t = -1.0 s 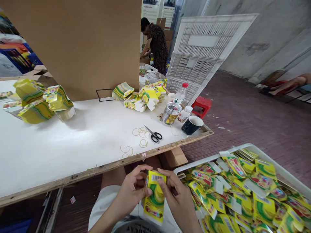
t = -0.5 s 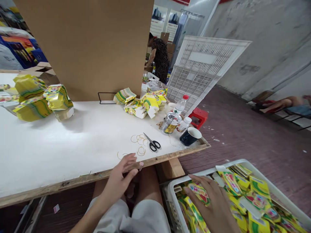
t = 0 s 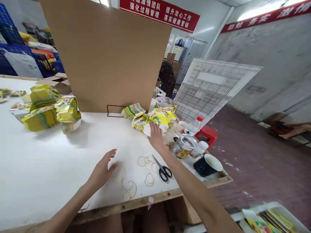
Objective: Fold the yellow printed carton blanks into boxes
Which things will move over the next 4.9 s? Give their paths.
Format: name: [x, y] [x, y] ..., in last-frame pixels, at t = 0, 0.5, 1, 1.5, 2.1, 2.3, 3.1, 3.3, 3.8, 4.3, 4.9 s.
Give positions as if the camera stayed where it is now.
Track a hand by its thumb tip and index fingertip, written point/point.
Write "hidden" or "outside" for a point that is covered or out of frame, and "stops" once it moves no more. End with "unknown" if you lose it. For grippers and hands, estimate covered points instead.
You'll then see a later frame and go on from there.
stack of yellow carton blanks: [142, 122] [142, 123] [143, 120] [129, 171] [129, 174] [127, 171] [128, 178] stops
yellow printed carton: hidden hidden hidden hidden [140, 177] [142, 177] [141, 216] outside outside outside outside
left hand: [115, 162]/[116, 151] [118, 163]/[121, 153] [117, 158]/[116, 147] [133, 176]/[134, 167] [135, 170]/[134, 169] [134, 169]/[131, 167] [147, 218]/[146, 196] [149, 223]/[148, 197] outside outside/[147, 198] outside/[168, 232]
right hand: [149, 135]/[149, 122] [140, 118]/[141, 115] [144, 116]/[144, 116] [132, 168]/[137, 158] [143, 169]/[145, 170] [148, 166]/[147, 170] [157, 226]/[147, 213] [154, 231]/[152, 209] outside outside/[169, 212] outside/[171, 226]

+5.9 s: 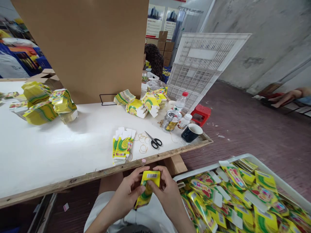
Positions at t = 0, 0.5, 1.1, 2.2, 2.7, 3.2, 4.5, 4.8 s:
yellow printed carton: [148, 187] [149, 191] [150, 179] hidden hidden hidden hidden hidden
yellow printed carton: hidden hidden hidden [144, 167] [142, 184] [147, 182] [146, 188] [147, 190]
left hand: [148, 185]/[151, 168] [150, 188]/[151, 170] [147, 177]/[149, 173] [138, 175]/[138, 179] [142, 175]/[149, 174] [144, 180]/[142, 160] [146, 185]/[145, 170] [148, 187]/[143, 169]
right hand: [149, 179]/[152, 170] [157, 173]/[152, 165] [157, 176]/[155, 171] [146, 175]/[147, 158] [151, 179]/[156, 167] [156, 177]/[157, 163] [153, 179]/[152, 169] [150, 180]/[151, 169]

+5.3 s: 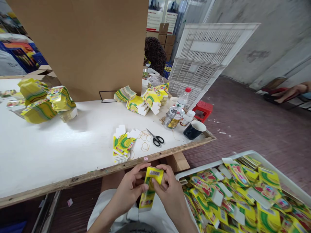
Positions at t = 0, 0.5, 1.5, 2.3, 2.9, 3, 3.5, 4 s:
yellow printed carton: hidden hidden [126, 139] [143, 189] [146, 183] [148, 182] [151, 199] [150, 188]
left hand: [152, 186]/[151, 165] [154, 186]/[153, 166] [124, 145]/[123, 142] [146, 183]/[155, 183] [145, 171]/[146, 176] [148, 175]/[147, 170] [151, 199]/[148, 182] [149, 187]/[150, 169]
right hand: [154, 178]/[155, 169] [154, 177]/[157, 167] [173, 178]/[169, 174] [154, 179]/[153, 172] [150, 178]/[152, 187] [152, 176]/[153, 183] [158, 179]/[155, 187] [157, 178]/[154, 168]

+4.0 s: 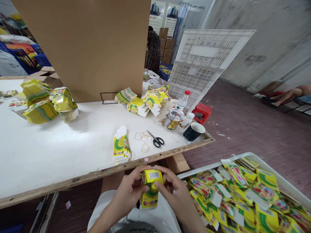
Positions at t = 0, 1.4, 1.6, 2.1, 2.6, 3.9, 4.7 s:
yellow printed carton: hidden hidden hidden [120, 143] [148, 173] [151, 178] [154, 192]
left hand: [150, 187]/[152, 169] [154, 183]/[150, 166] [159, 187]/[158, 171] [115, 148]/[114, 146] [144, 180]/[144, 185] [147, 178]/[143, 161] [153, 192]/[153, 172]
right hand: [158, 178]/[155, 168] [156, 175]/[155, 167] [161, 174]/[162, 174] [172, 181]/[172, 178] [151, 176]/[154, 161] [156, 177]/[157, 171] [168, 179]/[159, 176]

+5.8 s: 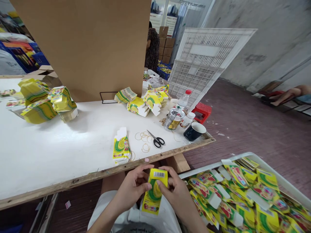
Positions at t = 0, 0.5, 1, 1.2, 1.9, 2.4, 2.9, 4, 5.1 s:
yellow printed carton: [155, 191] [152, 187] [158, 190] [164, 193] hidden hidden hidden hidden hidden
yellow printed carton: hidden hidden hidden hidden [135, 155] [152, 180] [144, 175] [149, 190] [150, 182]
left hand: [155, 186]/[155, 169] [152, 185]/[153, 167] [159, 186]/[157, 168] [163, 189]/[162, 173] [127, 156]/[127, 156] [147, 178]/[147, 182] [141, 172]/[142, 175] [149, 184]/[156, 180] [150, 173]/[155, 173]
right hand: [157, 180]/[157, 170] [156, 177]/[157, 166] [162, 174]/[160, 172] [168, 176]/[165, 173] [157, 173]/[157, 160] [159, 173]/[160, 161] [157, 176]/[155, 167] [156, 178]/[155, 184] [150, 182]/[149, 172]

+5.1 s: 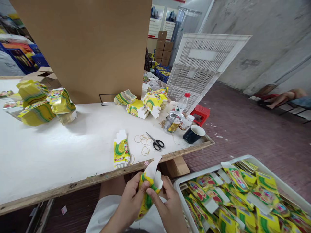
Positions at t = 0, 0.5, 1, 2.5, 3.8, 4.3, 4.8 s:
yellow printed carton: [150, 187] [147, 185] [151, 180] [155, 201] [154, 189] [202, 189] hidden
yellow printed carton: hidden hidden hidden hidden hidden [123, 147] [132, 153]
left hand: [151, 178]/[156, 177] [153, 185]/[152, 168] [153, 179]/[155, 171] [156, 205]/[149, 185] [155, 185]/[155, 168] [131, 157]/[122, 145] [125, 159]/[125, 161]
right hand: [151, 186]/[149, 176] [153, 182]/[150, 174] [152, 178]/[154, 182] [162, 180]/[161, 190] [157, 178]/[158, 168] [190, 182]/[192, 176] [155, 178]/[153, 167]

